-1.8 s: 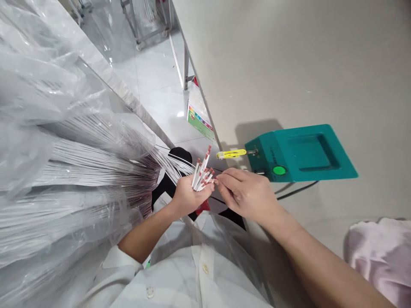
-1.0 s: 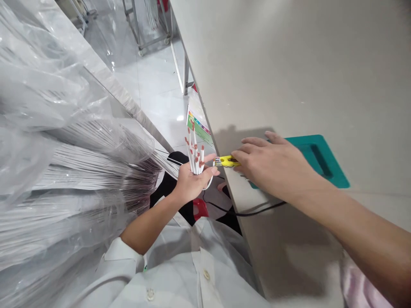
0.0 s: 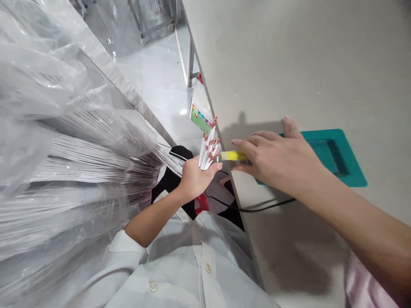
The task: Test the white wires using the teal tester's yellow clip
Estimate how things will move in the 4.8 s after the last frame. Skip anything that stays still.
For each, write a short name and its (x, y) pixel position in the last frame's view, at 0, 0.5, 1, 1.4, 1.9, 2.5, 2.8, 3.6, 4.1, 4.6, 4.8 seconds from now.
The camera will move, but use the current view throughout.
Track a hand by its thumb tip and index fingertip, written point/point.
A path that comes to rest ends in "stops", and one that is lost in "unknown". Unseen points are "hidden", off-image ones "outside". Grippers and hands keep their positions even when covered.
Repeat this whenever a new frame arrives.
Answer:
bunch of white wires with copper tips: (206, 156) (189, 165) (193, 167) (197, 161) (201, 156) (208, 155) (205, 156) (185, 182) (188, 176) (195, 172) (184, 167)
thin black test lead: (220, 202) (217, 205) (218, 203) (221, 203) (224, 201) (224, 200) (224, 200) (205, 213) (214, 214) (219, 205) (219, 206)
left hand: (222, 164)/(219, 152) (212, 170)/(210, 169) (214, 172)/(213, 171) (214, 167)/(214, 154) (220, 160)/(220, 148) (224, 163)/(226, 155) (221, 162)/(223, 155) (203, 190)/(208, 193) (208, 187)/(207, 176) (216, 183)/(214, 192) (205, 169)/(211, 173)
right hand: (235, 160)/(238, 146) (229, 174)/(223, 166) (231, 177)/(225, 169) (249, 160)/(249, 147) (245, 154)/(244, 153) (240, 158)/(242, 162) (229, 164)/(227, 143) (206, 188)/(206, 186) (219, 187)/(216, 185) (214, 174)/(215, 182) (216, 172)/(214, 179)

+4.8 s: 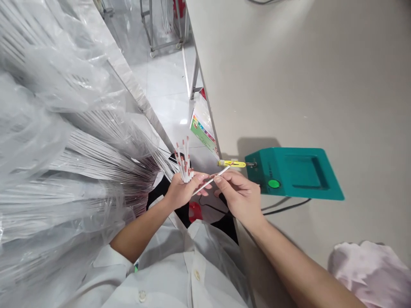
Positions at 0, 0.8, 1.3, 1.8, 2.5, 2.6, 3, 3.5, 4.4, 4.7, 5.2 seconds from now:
bunch of white wires with copper tips: (185, 170) (195, 172) (193, 174) (186, 175) (187, 175) (188, 175) (189, 177) (188, 175) (181, 175) (181, 176) (189, 178)
left hand: (204, 173)/(209, 178) (211, 179)/(213, 181) (211, 178)/(211, 186) (205, 178)/(206, 186) (206, 185)/(205, 190) (206, 184)/(207, 189) (210, 183)/(209, 191) (208, 177)/(208, 184) (203, 178)/(202, 181) (203, 179)/(203, 180) (206, 180)/(207, 187)
right hand: (215, 177)/(212, 183) (217, 176)/(211, 176) (216, 175)/(212, 177) (219, 177)/(213, 174) (210, 184)/(205, 185) (211, 182)/(206, 183) (217, 181)/(209, 182) (219, 176)/(213, 177) (214, 178)/(215, 187) (216, 175)/(211, 172) (214, 185)/(210, 186)

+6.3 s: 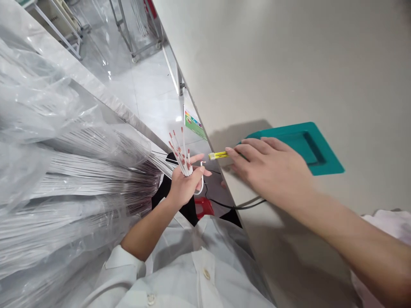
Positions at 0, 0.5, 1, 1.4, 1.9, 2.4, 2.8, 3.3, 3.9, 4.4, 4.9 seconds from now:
bunch of white wires with copper tips: (184, 163) (186, 158) (191, 158) (190, 160) (181, 169) (185, 174) (175, 171) (190, 175) (188, 176) (181, 177) (189, 180)
thin black test lead: (218, 203) (219, 202) (221, 202) (220, 203) (217, 205) (216, 204) (208, 191) (216, 202) stops
left hand: (205, 166)/(203, 155) (210, 160)/(207, 148) (213, 161)/(208, 149) (211, 163)/(207, 151) (205, 171)/(201, 170) (208, 184)/(209, 188) (198, 178)/(198, 169) (212, 186)/(215, 180) (205, 180)/(208, 177) (202, 177)/(205, 181) (206, 187)/(208, 196)
right hand: (235, 160)/(228, 151) (235, 150)/(237, 160) (228, 152)/(234, 159) (223, 161)/(220, 146) (222, 172)/(212, 169) (211, 183)/(208, 181) (211, 194)/(204, 195) (209, 179)/(210, 184) (212, 176)/(207, 175) (210, 177)/(209, 184) (210, 185)/(205, 184)

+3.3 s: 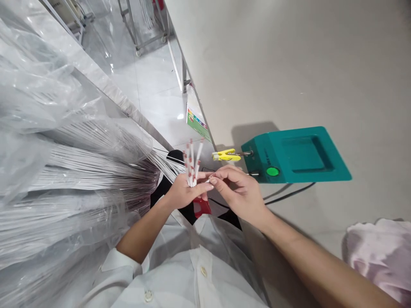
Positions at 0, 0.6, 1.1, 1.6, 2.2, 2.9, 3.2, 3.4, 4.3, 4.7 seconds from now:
bunch of white wires with copper tips: (192, 174) (190, 175) (183, 176) (191, 179) (183, 175) (178, 175) (182, 178) (186, 180) (186, 180) (190, 175)
thin black test lead: (218, 203) (216, 203) (217, 203) (217, 202) (216, 202) (206, 192) (216, 202) stops
left hand: (214, 187)/(217, 181) (207, 179)/(210, 177) (204, 177)/(207, 180) (208, 187)/(209, 196) (206, 185)/(207, 190) (198, 176)/(201, 179) (203, 182)/(204, 190) (206, 185)/(209, 191) (204, 183)/(207, 185) (205, 181)/(207, 180)
right hand: (211, 179)/(212, 184) (215, 176)/(210, 175) (212, 177)/(211, 184) (212, 185)/(208, 184) (209, 186)/(206, 186) (211, 192)/(206, 195) (209, 182)/(206, 178) (213, 183)/(207, 184) (211, 182)/(206, 178) (221, 182)/(219, 181)

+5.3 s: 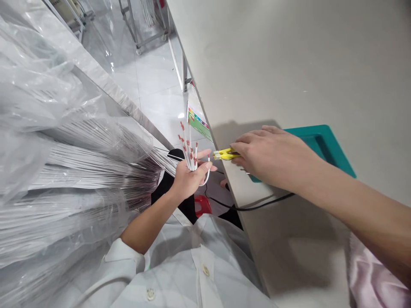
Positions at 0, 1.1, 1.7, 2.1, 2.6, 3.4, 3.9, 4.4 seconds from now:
bunch of white wires with copper tips: (191, 158) (200, 153) (193, 158) (184, 168) (186, 172) (166, 167) (183, 170) (186, 175)
thin black test lead: (220, 203) (220, 202) (219, 204) (209, 205) (203, 205) (209, 202) stops
left hand: (213, 162)/(210, 150) (216, 162)/(216, 149) (212, 165)/(210, 152) (205, 176)/(207, 174) (205, 185)/(208, 183) (183, 162)/(191, 162) (200, 171)/(203, 171) (206, 179)/(208, 180)
right hand: (231, 157)/(239, 158) (233, 158)/(242, 156) (225, 166)/(229, 149) (212, 180)/(204, 173) (211, 196)/(209, 202) (210, 176)/(208, 178) (211, 178)/(203, 174) (210, 176)/(206, 178)

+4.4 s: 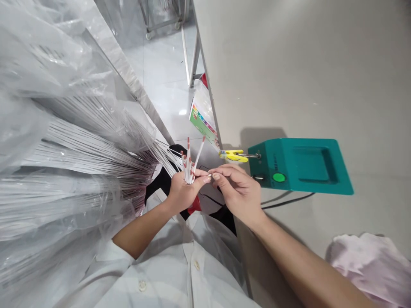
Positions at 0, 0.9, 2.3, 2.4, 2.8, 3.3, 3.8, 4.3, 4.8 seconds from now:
bunch of white wires with copper tips: (189, 170) (186, 174) (185, 170) (189, 172) (190, 163) (194, 149) (202, 152) (198, 153) (184, 159)
left hand: (210, 176)/(210, 178) (207, 185)/(207, 193) (205, 178)/(204, 185) (206, 182)/(207, 186) (206, 171)/(205, 160) (218, 157)/(217, 145) (222, 160)/(220, 146) (217, 160)/(216, 148) (208, 170)/(208, 170)
right hand: (215, 174)/(210, 175) (210, 185)/(208, 186) (211, 179)/(205, 179) (213, 180)/(207, 182) (229, 176)/(228, 172) (244, 156)/(244, 160) (239, 156)/(246, 160) (229, 162)/(231, 152) (218, 175)/(210, 168)

